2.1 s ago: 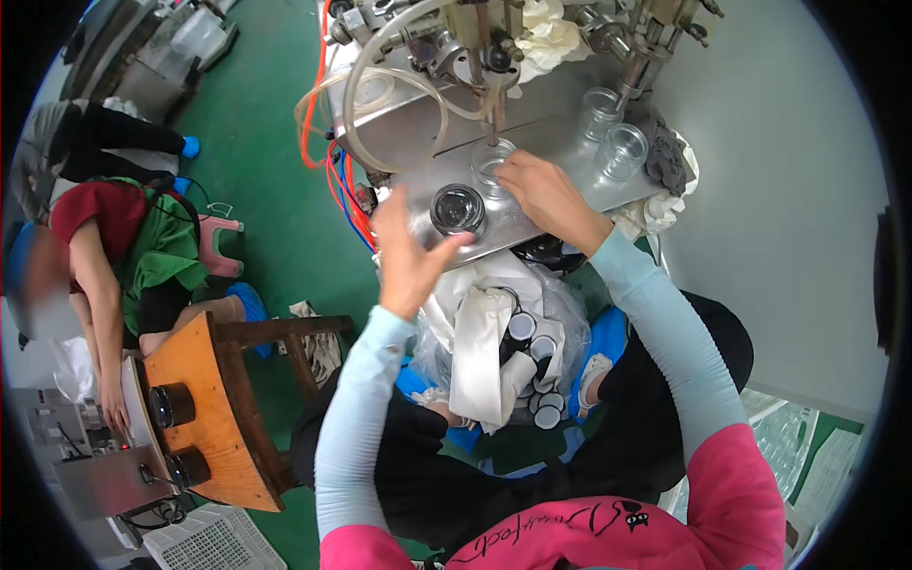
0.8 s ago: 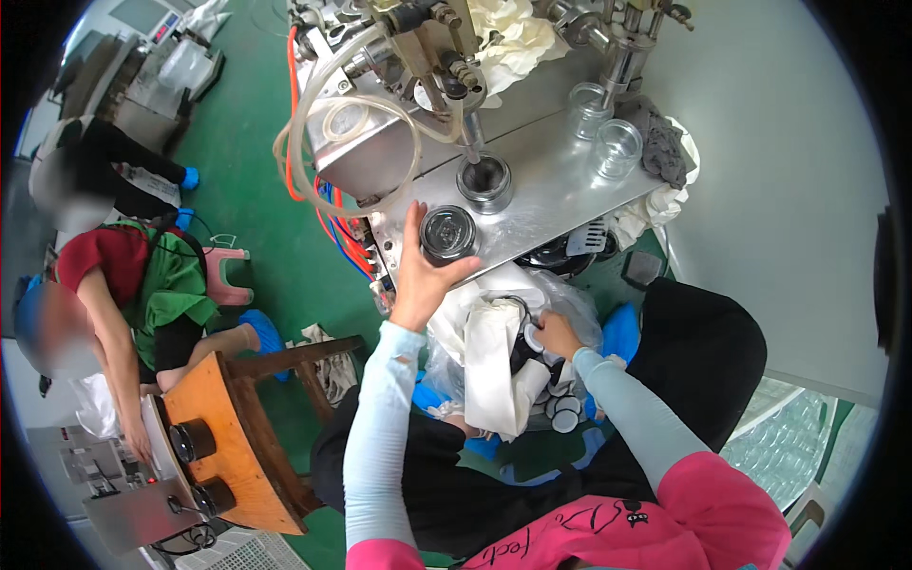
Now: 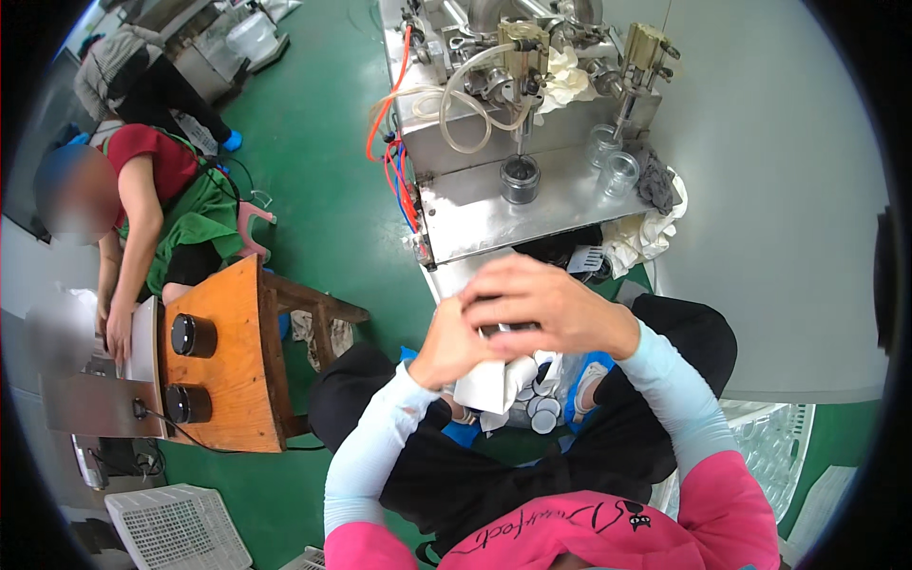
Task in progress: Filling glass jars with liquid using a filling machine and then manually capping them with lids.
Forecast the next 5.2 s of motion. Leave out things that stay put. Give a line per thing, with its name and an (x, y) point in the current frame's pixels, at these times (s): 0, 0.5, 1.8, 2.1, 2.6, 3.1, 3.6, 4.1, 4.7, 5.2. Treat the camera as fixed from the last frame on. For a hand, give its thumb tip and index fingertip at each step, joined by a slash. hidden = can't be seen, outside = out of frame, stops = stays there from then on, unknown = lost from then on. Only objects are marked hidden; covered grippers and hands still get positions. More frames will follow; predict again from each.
glass jar: (496, 333) (485, 360) (207, 381) stops
glass jar: (520, 178) (520, 178) (520, 178) (511, 180) (484, 215) (484, 215) (484, 215) (498, 250) (508, 379) (264, 284)
glass jar: (604, 144) (604, 144) (576, 148) (546, 171) (517, 179) stops
black lid with white liner: (506, 322) (490, 347) (192, 378) stops
black lid with white liner: hidden hidden hidden hidden hidden hidden (537, 348) (540, 231) (515, 367) (259, 275)
left hand: (525, 348)/(515, 296) (528, 382)/(518, 320) (502, 227)/(462, 182) (528, 206)/(491, 170) (411, 231)/(382, 209) (409, 250)/(414, 255) (469, 245)/(441, 194) (515, 280)/(481, 231) (542, 420)/(555, 334) (303, 296)/(257, 262)
right hand: (503, 345)/(481, 325) (499, 377)/(478, 365) (570, 163)/(574, 148) (553, 185)/(549, 179) (535, 200)/(531, 194) (537, 357)/(540, 355) (539, 342)/(539, 339) (537, 218)/(523, 210) (532, 404)/(512, 395) (528, 328)/(509, 284)

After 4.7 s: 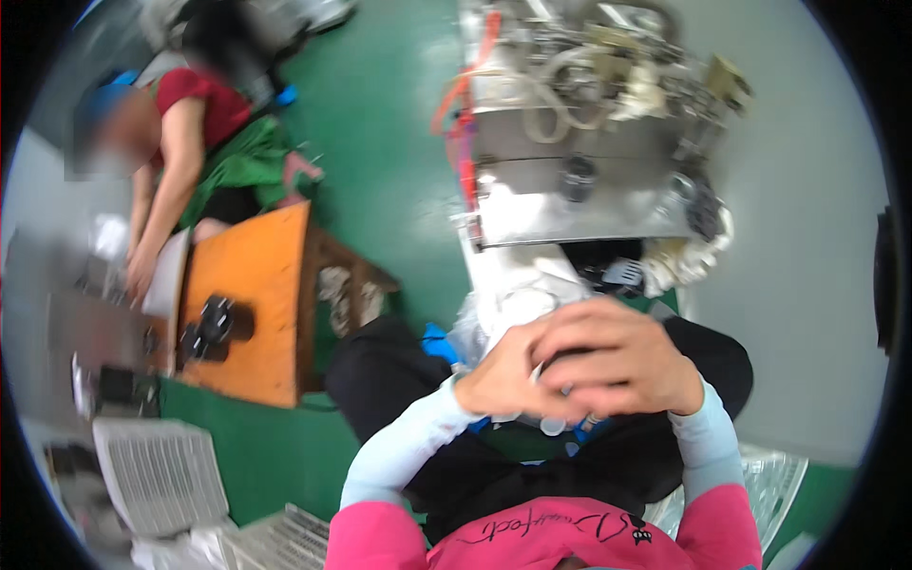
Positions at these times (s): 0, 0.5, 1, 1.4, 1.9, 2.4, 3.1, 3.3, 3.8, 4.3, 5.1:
glass jar: (559, 369) (318, 231) (267, 259) (237, 277) (237, 277) (237, 277) hidden hidden hidden hidden hidden
glass jar: (681, 192) (681, 192) (681, 192) (639, 198) (581, 179) stops
black lid with white liner: (567, 359) (316, 221) (254, 252) (219, 272) (219, 272) (219, 272) hidden hidden hidden hidden hidden
white paper lid wrapper: (518, 345) (518, 345) (518, 345) (518, 345) (518, 345) (518, 345) (518, 345) (521, 344) (530, 343) (562, 306) (571, 343)
left hand: (577, 417)/(606, 335) (357, 251)/(315, 208) (271, 255)/(257, 202) (572, 202)/(543, 153) (550, 229)/(526, 179) (458, 215)/(465, 219) (457, 223)/(462, 224) (460, 227)/(461, 230) (461, 232)/(467, 232) (526, 322)/(522, 267) (564, 360)/(538, 252)
right hand: (578, 397)/(563, 385) (581, 325)/(572, 278) (629, 237)/(641, 211) (644, 207)/(643, 201) (587, 196)/(583, 188) (562, 349)/(561, 350) (558, 378)/(548, 363) (550, 380)/(536, 363) (549, 387)/(543, 363) (585, 315)/(578, 301) (593, 341)/(593, 268)

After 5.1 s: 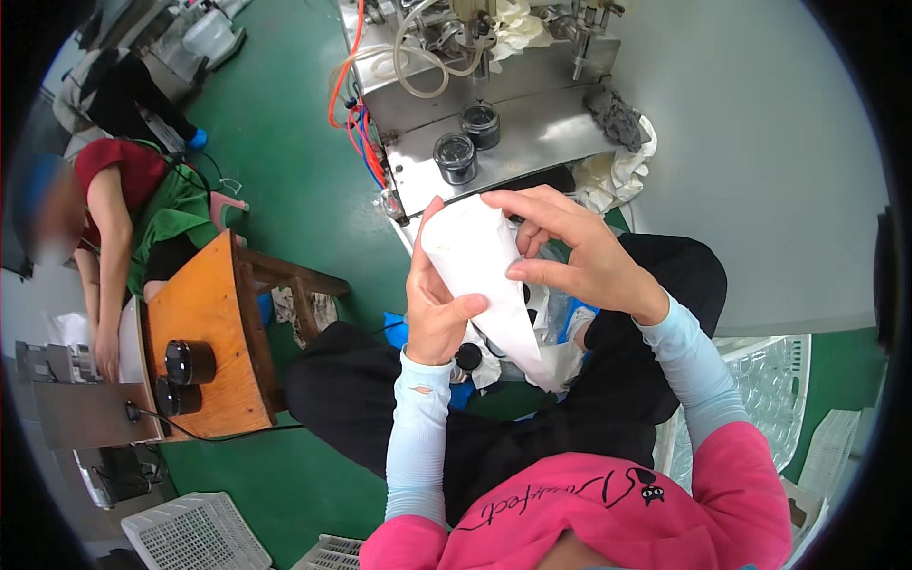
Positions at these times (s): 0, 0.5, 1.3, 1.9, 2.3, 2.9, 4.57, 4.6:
white paper lid wrapper: (482, 274) (503, 299) (520, 353) (526, 323) (518, 336) (503, 321) (501, 342) (502, 342)
left hand: (493, 298)/(441, 203) (521, 306)/(453, 239) (481, 305)/(476, 288) (490, 332)/(497, 315) (478, 337)/(481, 317) (501, 320)/(482, 298) (457, 316)/(465, 309) (460, 316)/(467, 310)
right hand: (521, 271)/(495, 198) (506, 280)/(497, 239) (508, 353)/(504, 323) (518, 334)/(522, 299) (532, 333)/(517, 288) (502, 316)/(505, 268) (512, 307)/(501, 315) (513, 306)/(502, 314)

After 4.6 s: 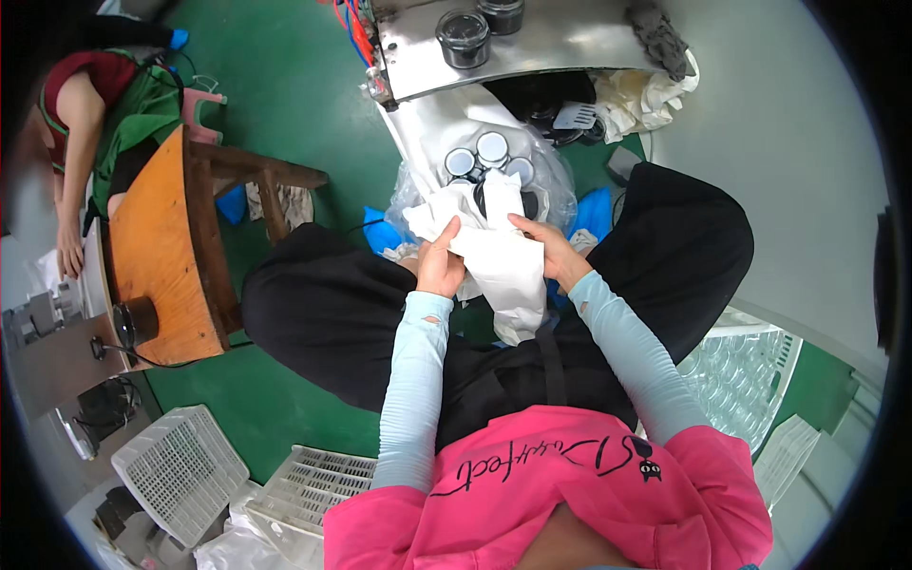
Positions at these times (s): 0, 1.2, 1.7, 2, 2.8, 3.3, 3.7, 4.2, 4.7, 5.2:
glass jar: (462, 40) (462, 40) (462, 40) (462, 40) (462, 40) (462, 40) (462, 40) (460, 52) (463, 123) (415, 270)
black lid with white liner: hidden hidden hidden hidden hidden hidden (485, 164) (521, 82) (479, 119) (469, 223)
white paper lid wrapper: (494, 256) (492, 266) (583, 236) (596, 92) (691, 68) (698, 56) stops
left hand: (450, 220)/(458, 212) (492, 226)/(495, 212) (580, 267)/(559, 200) (624, 124)/(604, 88) (455, 195)/(450, 181) (435, 121)/(425, 100) (474, 78)/(424, 23) (489, 79)/(442, 40) (513, 155)/(474, 87) (510, 279)/(465, 173)
right hand: (511, 216)/(497, 223) (494, 251)/(471, 204) (571, 146)/(571, 121) (631, 196)/(673, 120) (700, 68)/(694, 36) (515, 171)/(500, 162) (489, 175)/(490, 174) (534, 76)/(525, 65) (474, 138)/(446, 95) (463, 275)/(419, 236)

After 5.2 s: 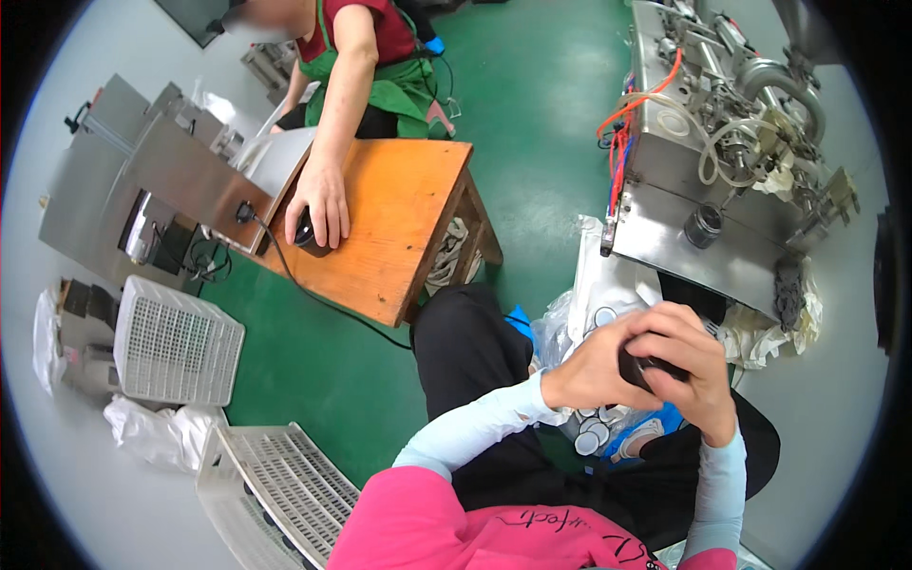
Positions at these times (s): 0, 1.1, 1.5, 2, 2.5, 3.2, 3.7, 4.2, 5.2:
glass jar: (644, 365) hidden hidden hidden hidden (307, 199) stops
glass jar: (703, 225) (703, 225) (703, 225) (703, 225) (703, 225) (703, 225) (703, 225) (687, 245) (688, 239)
glass jar: hidden hidden hidden hidden hidden (748, 288) (747, 270) (718, 237) (714, 225)
bunch of empty glass jars: hidden hidden hidden outside outside (764, 258) (766, 250) stops
black lid with white liner: (658, 359) hidden hidden hidden hidden (293, 190) stops
left hand: (654, 404)/(664, 331) (544, 196)/(539, 156) (545, 240)/(537, 205) (557, 255)/(552, 221) (577, 268)/(581, 237) (574, 288)/(574, 258) (677, 257)/(670, 208) (683, 273)/(674, 224) (569, 178)/(559, 156)
right hand: (642, 385)/(640, 350) outside/(711, 568) outside/(709, 563) outside/(704, 561) outside (765, 283)/(756, 258) (755, 273)/(761, 253) (715, 255)/(716, 250) (521, 490)/(533, 487)

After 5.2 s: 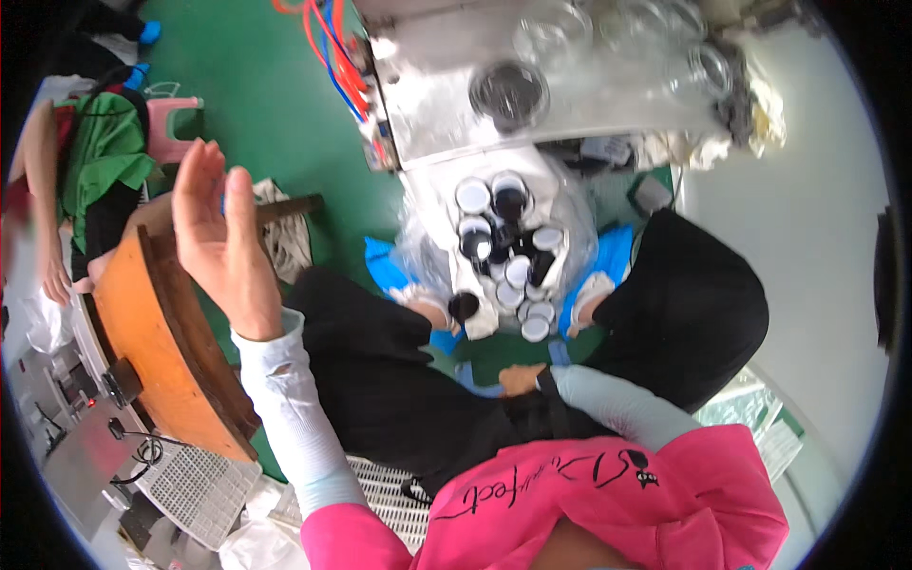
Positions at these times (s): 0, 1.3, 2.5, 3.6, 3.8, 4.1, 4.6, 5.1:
glass jar: (509, 94) (509, 94) (506, 91) (507, 519) (424, 489) (272, 493) (352, 560) (137, 432)
black lid with white liner: hidden hidden (507, 191) (530, 535) (432, 479) (271, 445) (366, 463) (124, 391)
left hand: (229, 170)/(205, 142) (341, 151)/(325, 120) (526, 134)/(463, 58) (526, 495)/(544, 422) (491, 453)/(441, 397) (349, 410)/(260, 396) (427, 460)/(361, 422) (161, 384)/(120, 363)
right hand: (498, 402)/(509, 385) (519, 288)/(519, 280) (503, 215)/(496, 202) (515, 545)/(466, 513) (441, 484)/(390, 469) (307, 464)/(235, 440) (378, 512)/(346, 515) (430, 337)/(393, 281)

